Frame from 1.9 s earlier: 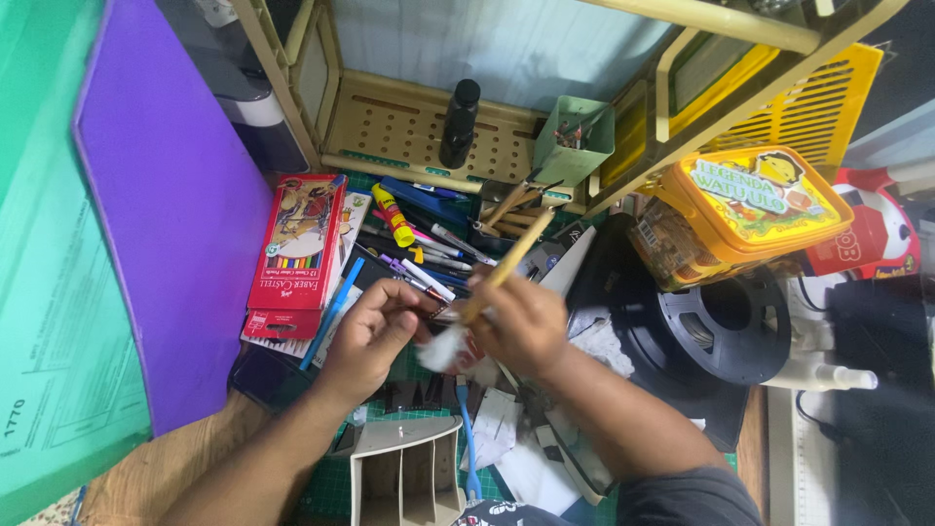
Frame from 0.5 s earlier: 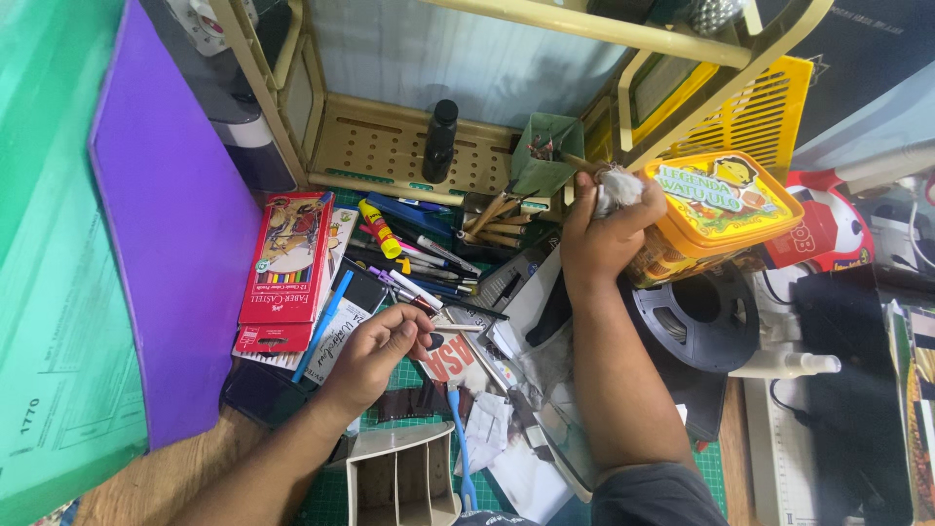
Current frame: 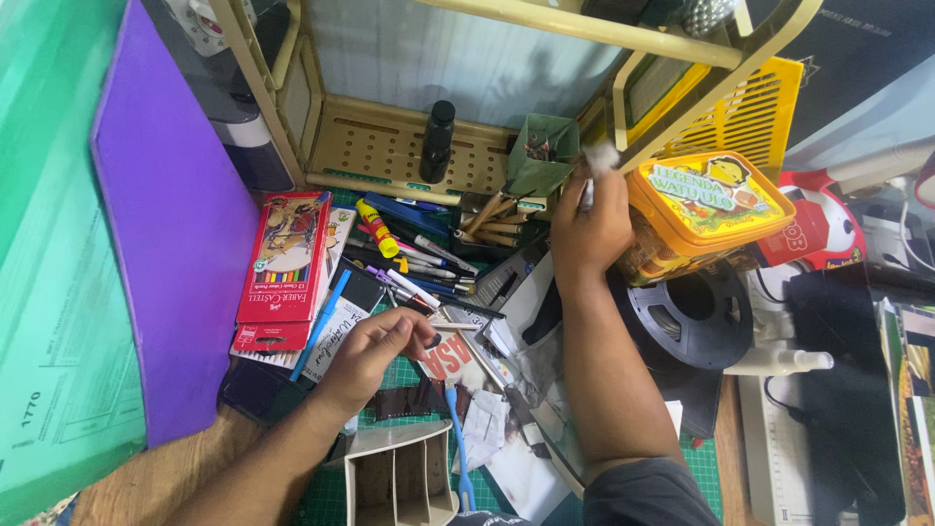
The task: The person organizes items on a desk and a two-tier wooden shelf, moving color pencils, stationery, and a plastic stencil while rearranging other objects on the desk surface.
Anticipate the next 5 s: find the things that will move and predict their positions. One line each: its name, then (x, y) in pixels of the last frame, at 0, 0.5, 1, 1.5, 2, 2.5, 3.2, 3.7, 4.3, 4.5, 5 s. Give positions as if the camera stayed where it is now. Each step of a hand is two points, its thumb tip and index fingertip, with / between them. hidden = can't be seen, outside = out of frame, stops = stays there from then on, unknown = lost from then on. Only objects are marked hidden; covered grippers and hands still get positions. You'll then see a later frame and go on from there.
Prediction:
wooden brush with white bristles: (584, 161) (531, 114) stops
crumpled white wipe: (596, 175) (535, 256) hidden hidden hidden hidden hidden hidden hidden hidden hidden
beige three-compartment organizer: (397, 473) (397, 473) (397, 473) (397, 473) (397, 473) (382, 482) (394, 351) (387, 330) (397, 334) (387, 339) (405, 324)
thin pink and cream pen: (444, 327) (436, 317) (423, 322) (409, 325) stops
left hand: (411, 320)/(435, 335) (401, 308)/(398, 281) (405, 338)/(397, 310) (384, 314)/(381, 292) (358, 298)/(347, 262) (375, 298)/(365, 273) (352, 325)/(361, 292) (335, 279)/(325, 256) (333, 290)/(295, 249) (328, 291)/(292, 251) (350, 300)/(343, 293)
right hand: (580, 172)/(590, 162) (504, 239)/(505, 242) (439, 309)/(435, 296) (437, 303)/(436, 289) (436, 310)/(437, 302) (412, 479)/(401, 433) (452, 340)/(470, 340) (431, 320)/(442, 342) (443, 323)/(460, 325) (432, 335)/(447, 331) (452, 312)/(471, 318)

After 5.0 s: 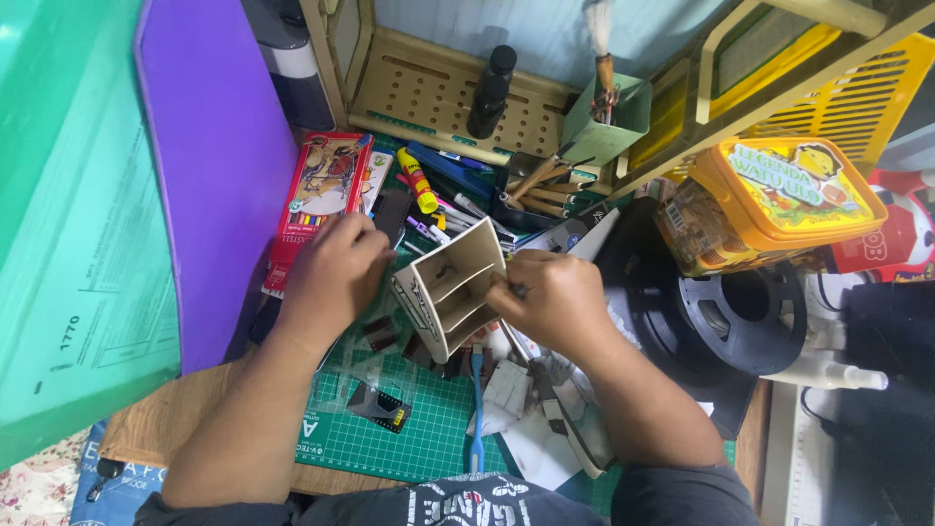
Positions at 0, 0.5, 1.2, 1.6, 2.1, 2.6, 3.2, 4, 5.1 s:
beige three-compartment organizer: (453, 288) (489, 241) (540, 267) (544, 265) (546, 265) (548, 273) (546, 281) (406, 302) (406, 302)
clear plastic shape stencil: (365, 358) (365, 358) (365, 358) (365, 358) (390, 389) (386, 393) (389, 395) (480, 378) (509, 295)
left hand: (390, 255)/(383, 247) (394, 251)/(372, 257) (421, 323)/(424, 255) (442, 307)/(418, 249) (455, 315)/(434, 265) (443, 301)/(434, 292) (354, 264)/(349, 279) (349, 271)/(352, 270) (417, 305)/(436, 277)
right hand: (497, 280)/(515, 290) (526, 248)/(535, 260) (575, 271)/(584, 287) (569, 269)/(585, 286) (567, 265)/(580, 277) (568, 263)/(581, 277) (572, 264)/(572, 270) (472, 307)/(484, 296) (686, 268)/(755, 233)

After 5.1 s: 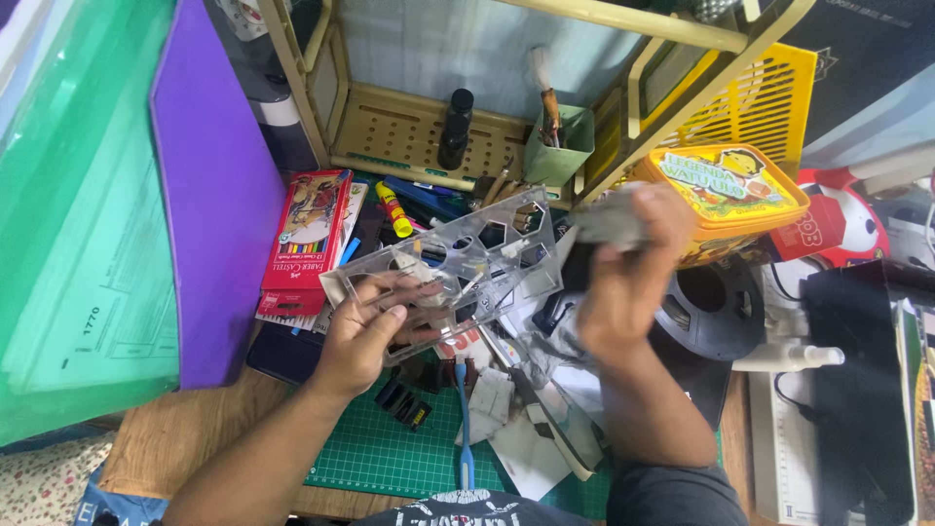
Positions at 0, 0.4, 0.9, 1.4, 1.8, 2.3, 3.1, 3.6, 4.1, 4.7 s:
crumpled white wipe: (611, 222) (504, 227) (476, 249) (521, 221) (408, 331) (497, 248) (456, 274) (435, 294) (545, 250) (443, 326)
clear plastic shape stencil: (456, 273) (458, 275) (463, 269) (459, 282) (484, 297) (457, 268) (445, 247) (439, 233) (439, 278) (411, 275)
left hand: (397, 310)/(412, 284) (417, 315)/(427, 277) (421, 315)/(437, 281) (427, 323)/(445, 287) (440, 355)/(451, 310) (412, 321)/(426, 281) (370, 314)/(393, 261) (363, 308)/(380, 253) (370, 309)/(385, 278) (373, 342)/(382, 248)
right hand: (605, 241)/(645, 201) (498, 254)/(488, 241) (463, 288)/(455, 271) (512, 246)/(505, 238) (415, 369)/(398, 357) (491, 280)/(497, 265) (467, 316)/(473, 308) (447, 324)/(433, 305) (570, 246)/(545, 222) (453, 348)/(427, 346)

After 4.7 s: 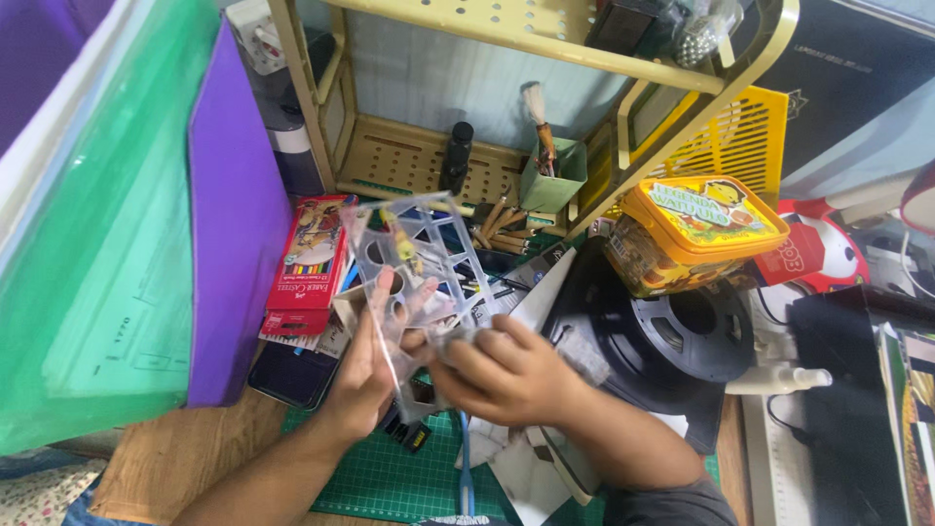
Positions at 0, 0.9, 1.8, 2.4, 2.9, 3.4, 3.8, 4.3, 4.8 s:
crumpled white wipe: (447, 345) (434, 346) (411, 377) (430, 361) (528, 273) (432, 381) hidden hidden hidden
clear plastic shape stencil: (419, 295) (463, 292) (461, 303) (411, 283) (468, 328) (391, 275) (413, 292) (429, 267) (406, 141)
left hand: (381, 360)/(388, 271) (392, 334)/(423, 289) (380, 330)/(425, 285) (353, 315)/(371, 263) (381, 341)/(428, 298) (325, 313)/(346, 256) (359, 314)/(370, 259) (366, 358)/(403, 271) (423, 350)/(423, 316)
right hand: (456, 366)/(432, 363) (462, 369)/(449, 347) (428, 420)/(414, 397) (466, 386)/(452, 361) (538, 295)/(548, 283) (461, 392)/(443, 368) (526, 306)/(513, 259) (454, 316)/(449, 278) (414, 160)/(419, 162)

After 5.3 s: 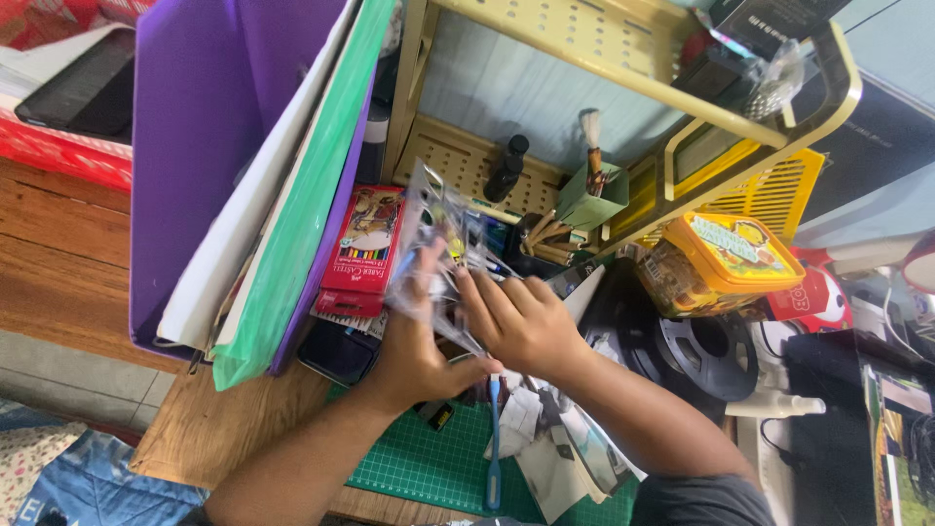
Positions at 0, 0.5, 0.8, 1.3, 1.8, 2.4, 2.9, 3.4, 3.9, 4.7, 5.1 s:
crumpled white wipe: hidden (592, 188) (459, 144) (421, 145) hidden hidden hidden (438, 155) hidden hidden hidden
clear plastic shape stencil: (443, 263) (511, 324) (525, 335) (584, 318) (583, 320) (540, 285) (537, 268) (491, 246) (513, 252) (539, 274) (553, 289)
left hand: (496, 369)/(430, 251) (527, 408)/(507, 378) (500, 389)/(491, 396) (487, 379)/(479, 376) (488, 382)/(481, 368) (468, 353)/(470, 339) (473, 339)/(475, 320) (457, 318)/(459, 272) (460, 333)/(457, 295) (471, 352)/(482, 301) (488, 359)/(501, 333)
right hand: (475, 298)/(472, 262) (616, 177)/(622, 161) (463, 162)/(470, 123) (421, 142)/(425, 136) (420, 141)/(420, 143) (421, 142)/(427, 137) (418, 150)/(416, 146) (430, 156)/(429, 143) (416, 161)/(410, 162) (427, 183)/(421, 179) (412, 151)/(416, 150)

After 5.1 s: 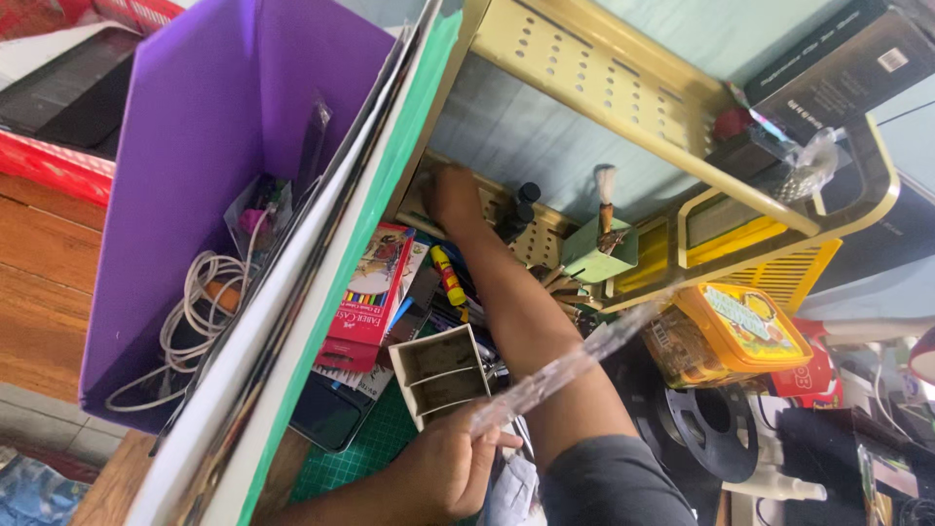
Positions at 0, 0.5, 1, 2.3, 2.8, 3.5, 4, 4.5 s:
crumpled white wipe: hidden hidden hidden hidden hidden hidden (627, 196) (554, 62)
clear plastic shape stencil: (567, 365) (567, 358) (560, 369) (508, 341) (511, 342) (581, 386) (604, 462) (559, 434)
left hand: (494, 438)/(508, 407) (493, 437)/(497, 387) (485, 431)/(495, 387) (454, 418)/(436, 375) (458, 416)/(438, 371) (493, 419)/(502, 371) (492, 418)/(517, 378) (457, 394)/(480, 355)
right hand: (420, 189)/(425, 187) (454, 188)/(459, 183) (420, 210)/(415, 206) (398, 176)/(399, 175) (410, 196)/(412, 201) (462, 211)/(460, 211) (613, 250)/(626, 222) (577, 66)/(571, 43)

